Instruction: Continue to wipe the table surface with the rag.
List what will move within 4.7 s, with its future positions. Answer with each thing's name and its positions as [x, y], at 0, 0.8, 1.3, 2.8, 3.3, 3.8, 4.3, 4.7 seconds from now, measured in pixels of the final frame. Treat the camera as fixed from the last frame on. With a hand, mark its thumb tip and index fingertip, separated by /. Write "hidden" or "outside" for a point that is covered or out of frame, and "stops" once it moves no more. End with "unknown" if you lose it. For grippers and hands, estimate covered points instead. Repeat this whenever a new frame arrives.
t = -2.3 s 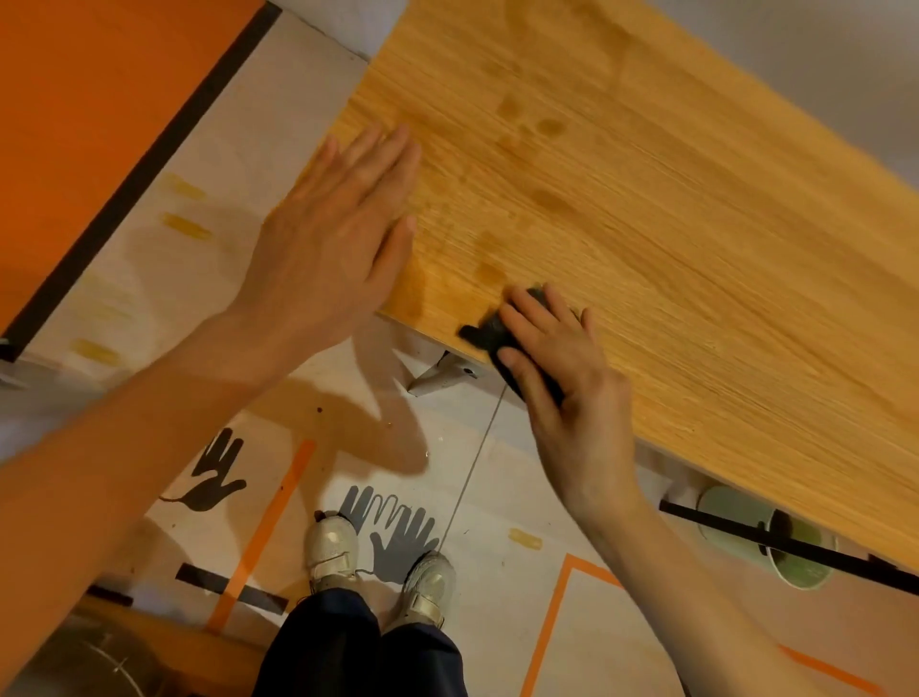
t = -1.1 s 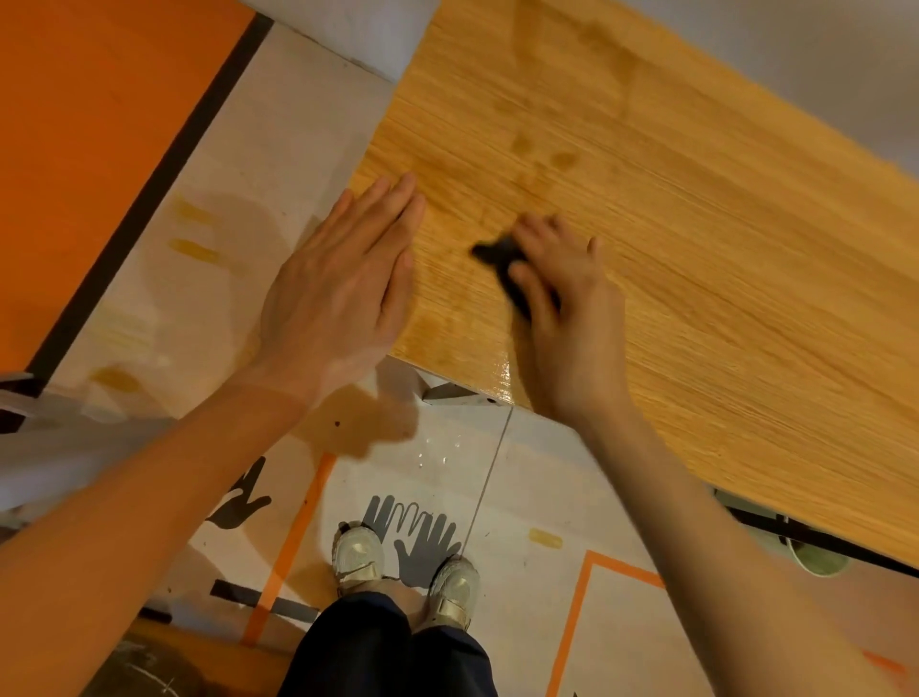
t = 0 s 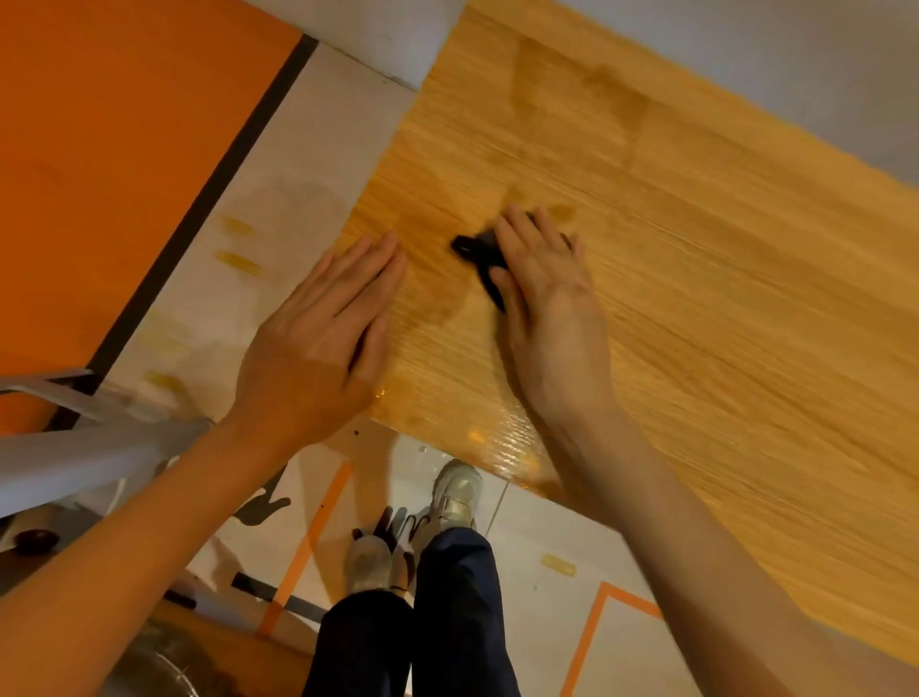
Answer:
small black rag: [492, 262] [703, 250] [632, 202] [579, 54] [618, 48] outside outside [516, 38]
left hand: [379, 308]/[394, 249] [444, 194]/[457, 139] [445, 195]/[454, 143] [489, 102]/[499, 49] [482, 107]/[499, 51] [484, 101]/[498, 50] [479, 108]/[496, 52] [443, 155]/[426, 101]
right hand: [502, 266]/[505, 223] [711, 253]/[710, 212] [645, 212]/[647, 168] [587, 64]/[605, 34] [634, 41]/[644, 23] outside/[546, 5] outside [529, 40]/outside

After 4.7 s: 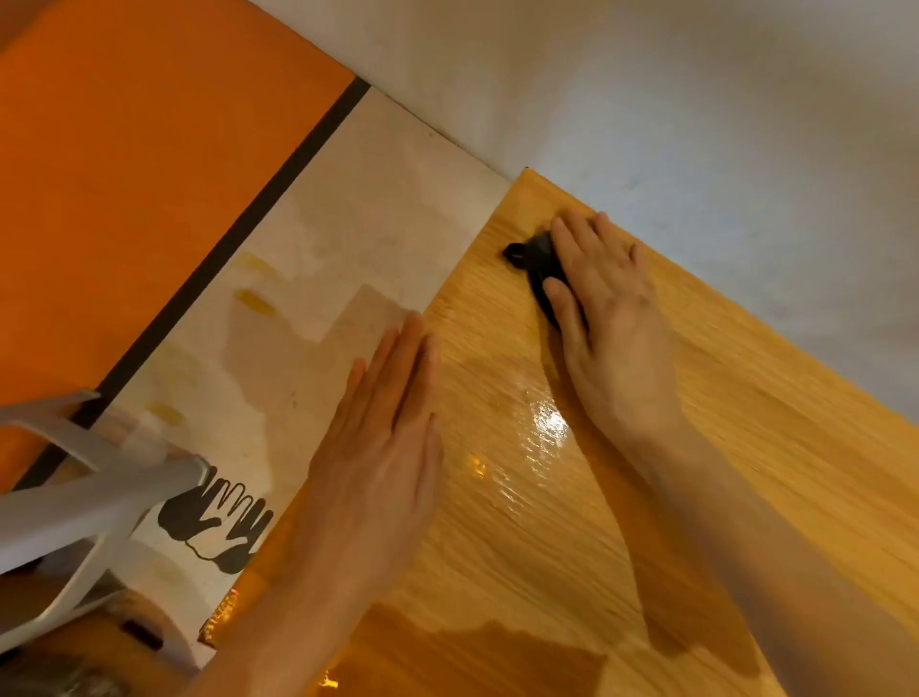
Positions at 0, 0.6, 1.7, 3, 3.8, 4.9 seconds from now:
small black rag: [543, 267] [467, 318] [404, 329] [416, 309] [487, 494] [328, 447]
left hand: [436, 410]/[429, 333] [423, 428]/[408, 354] [420, 433]/[406, 358] [410, 436]/[389, 360] [319, 552]/[289, 478] [308, 554]/[285, 468]
right hand: [556, 279]/[561, 223] [481, 328]/[485, 267] [376, 284]/[434, 309] [432, 309]/[410, 260] [503, 506]/[479, 438] [296, 437]/[329, 425]

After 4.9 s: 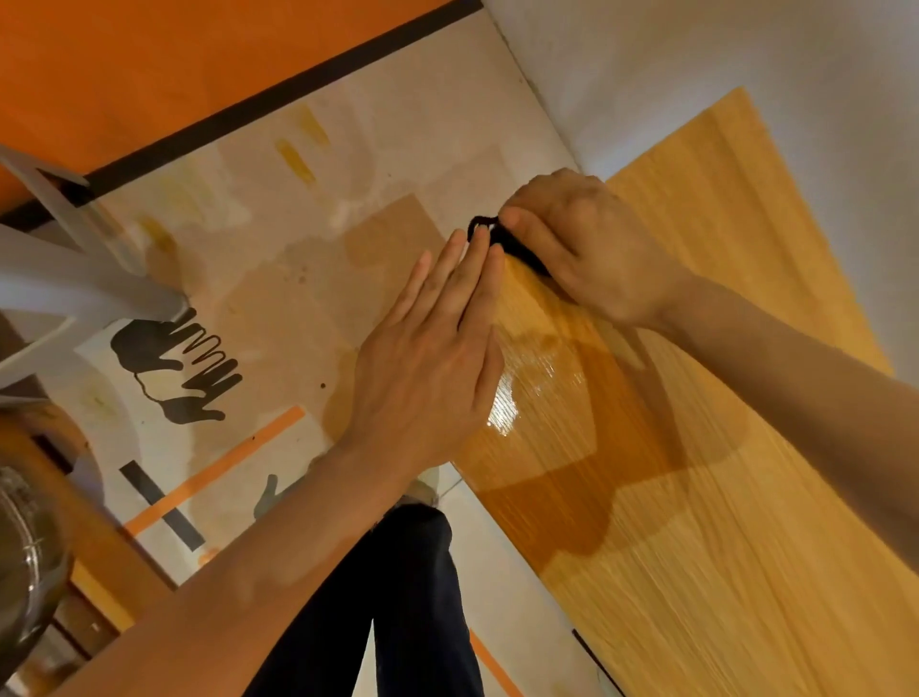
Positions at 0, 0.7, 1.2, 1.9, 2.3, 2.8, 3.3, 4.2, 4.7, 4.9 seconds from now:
small black rag: [511, 241] [478, 254] [500, 240] [584, 373] [520, 316] [554, 257] [535, 268] [466, 294] [501, 473] [441, 340]
left hand: [490, 315]/[485, 236] [392, 358]/[370, 290] [425, 401]/[377, 328] [420, 402]/[376, 331] [424, 402]/[379, 330] [483, 499]/[410, 431] [484, 496]/[411, 444] [524, 535]/[441, 481] [525, 529]/[449, 468] [530, 553]/[452, 501]
right hand: [510, 209]/[504, 229] [486, 220]/[482, 230] [513, 226]/[495, 182] [599, 380]/[591, 320] [538, 321]/[523, 267] [571, 260]/[559, 205] [549, 270]/[528, 216] [450, 288]/[435, 254] [513, 479]/[479, 427] [444, 352]/[424, 289]

